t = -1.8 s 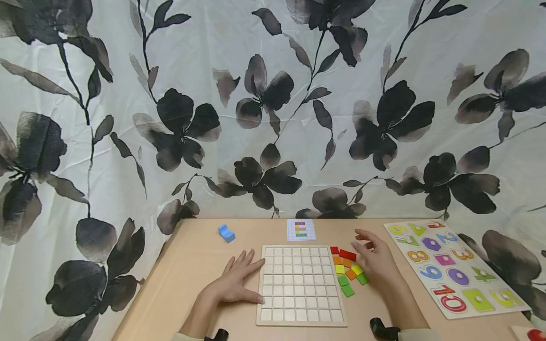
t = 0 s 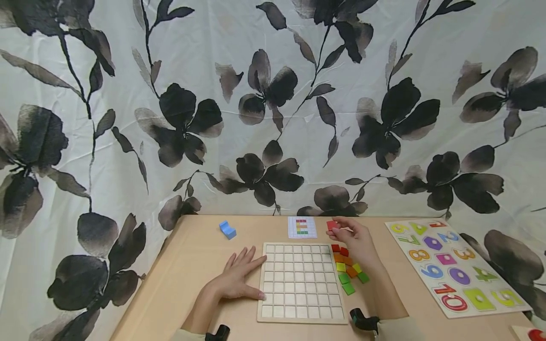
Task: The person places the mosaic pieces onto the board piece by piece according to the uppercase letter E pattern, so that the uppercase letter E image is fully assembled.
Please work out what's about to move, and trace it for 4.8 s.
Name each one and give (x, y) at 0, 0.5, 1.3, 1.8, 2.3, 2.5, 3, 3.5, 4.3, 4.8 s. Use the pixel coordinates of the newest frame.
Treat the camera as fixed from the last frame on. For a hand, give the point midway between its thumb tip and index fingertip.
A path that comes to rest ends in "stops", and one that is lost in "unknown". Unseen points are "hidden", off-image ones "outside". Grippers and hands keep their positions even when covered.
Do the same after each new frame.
red square tile: (332, 225) (304, 225) (290, 250) (288, 256) stops
right hand: (333, 225) (304, 229) (288, 252) (287, 258) (287, 259) (287, 258) (296, 242) (324, 228) (338, 234) (333, 247)

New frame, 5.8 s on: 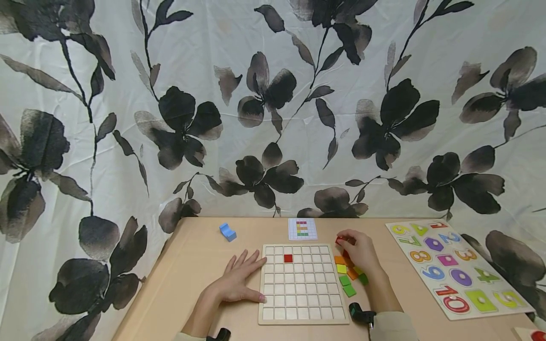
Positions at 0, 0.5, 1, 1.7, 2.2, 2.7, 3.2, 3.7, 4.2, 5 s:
red square tile: (340, 242) (334, 231) (319, 230) (299, 245) (300, 254) (298, 257) stops
right hand: (338, 239) (335, 228) (318, 231) (297, 246) (297, 255) (297, 258) (296, 259) (297, 259) (297, 258) (323, 237)

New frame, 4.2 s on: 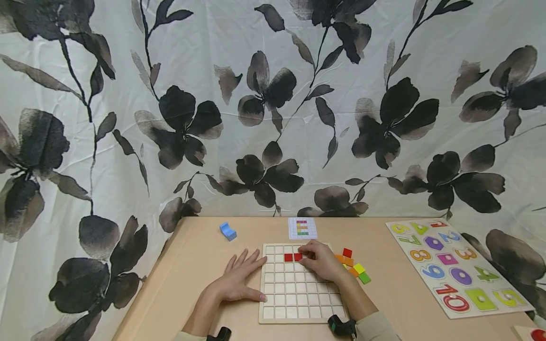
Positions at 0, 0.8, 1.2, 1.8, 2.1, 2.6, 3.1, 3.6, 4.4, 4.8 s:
red square tile: (347, 253) (347, 253) (347, 253) (347, 253) (347, 251) (347, 248) (347, 248) (347, 241) (324, 231) (316, 236)
right hand: (297, 258) (323, 236) (336, 236) (343, 246) (343, 250) (343, 252) (343, 252) (342, 245) (325, 232) (316, 238)

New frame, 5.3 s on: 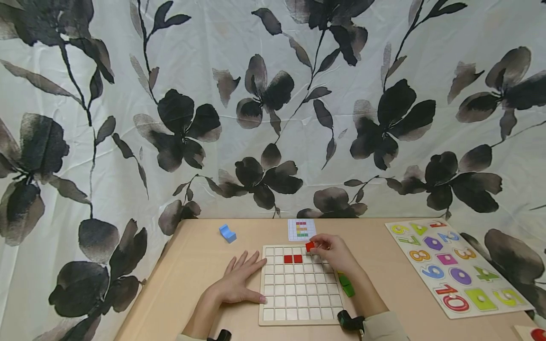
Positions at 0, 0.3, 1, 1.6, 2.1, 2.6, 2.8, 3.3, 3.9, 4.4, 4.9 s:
red square tile: (311, 246) (309, 253) (308, 256) stops
right hand: (309, 247) (308, 253) (307, 258) (307, 259) (311, 254) (331, 243) (336, 244) (340, 260) (338, 271) (338, 270) (336, 264)

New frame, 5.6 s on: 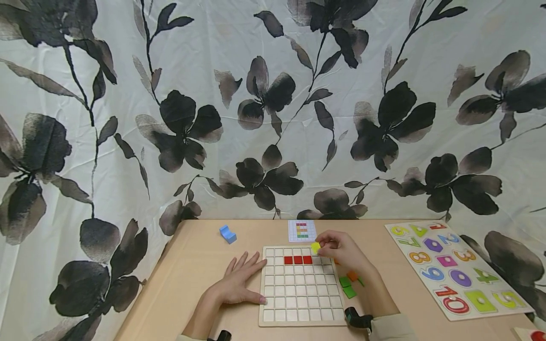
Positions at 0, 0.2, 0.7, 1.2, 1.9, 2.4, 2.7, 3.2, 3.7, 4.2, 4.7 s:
yellow square tile: (316, 247) (310, 246) (298, 249) (290, 260) (289, 267) stops
right hand: (316, 248) (311, 247) (299, 251) (291, 262) (289, 271) (288, 272) (288, 272) (288, 270) (293, 255) (319, 242) (334, 246)

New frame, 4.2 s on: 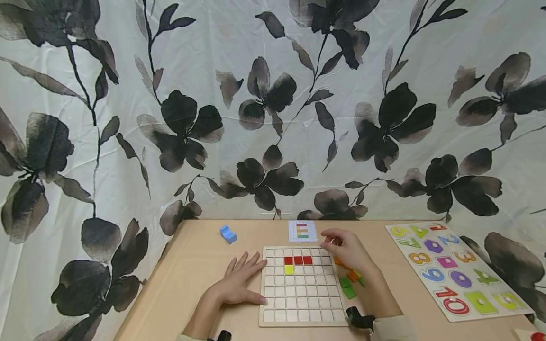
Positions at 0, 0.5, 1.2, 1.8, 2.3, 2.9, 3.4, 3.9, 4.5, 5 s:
orange square tile: (338, 260) (338, 260) (339, 260) (339, 257) (338, 252) (328, 248) (310, 255) (297, 260) (290, 270) (290, 275)
right hand: (320, 242) (334, 246) (335, 262) (335, 261) (334, 251) (326, 246) (308, 254) (297, 262) (290, 272) (290, 278)

